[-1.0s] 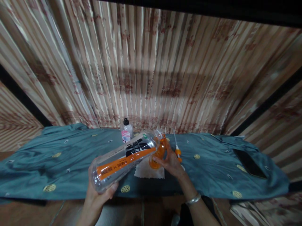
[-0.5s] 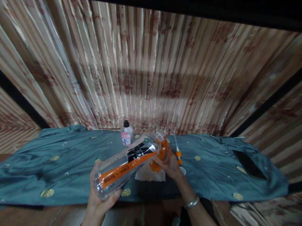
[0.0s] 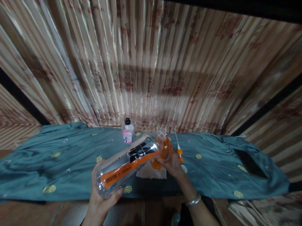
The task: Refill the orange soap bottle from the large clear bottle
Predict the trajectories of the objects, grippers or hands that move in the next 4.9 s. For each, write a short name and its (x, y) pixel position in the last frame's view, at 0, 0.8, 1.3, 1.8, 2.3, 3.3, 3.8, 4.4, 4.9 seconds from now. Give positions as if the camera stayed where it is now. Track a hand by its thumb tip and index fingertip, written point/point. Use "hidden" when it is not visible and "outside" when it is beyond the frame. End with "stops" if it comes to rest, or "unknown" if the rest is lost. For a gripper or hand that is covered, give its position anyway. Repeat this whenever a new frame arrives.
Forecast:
large clear bottle with orange label: (129, 164) (129, 164) (130, 164) (131, 164) (132, 163) (136, 161) (135, 159) (139, 157) (126, 147)

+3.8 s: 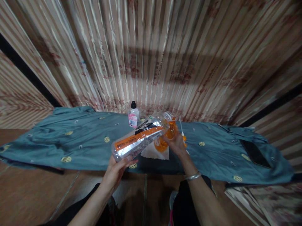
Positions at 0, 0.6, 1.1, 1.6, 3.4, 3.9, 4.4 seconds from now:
large clear bottle with orange label: (141, 136) (144, 136) (132, 125) (114, 121) (115, 127) (110, 130) (105, 134)
left hand: (133, 154)/(128, 140) (128, 147)/(127, 138) (116, 142)/(122, 138) (110, 143)/(112, 132) (112, 137)/(108, 134) unknown

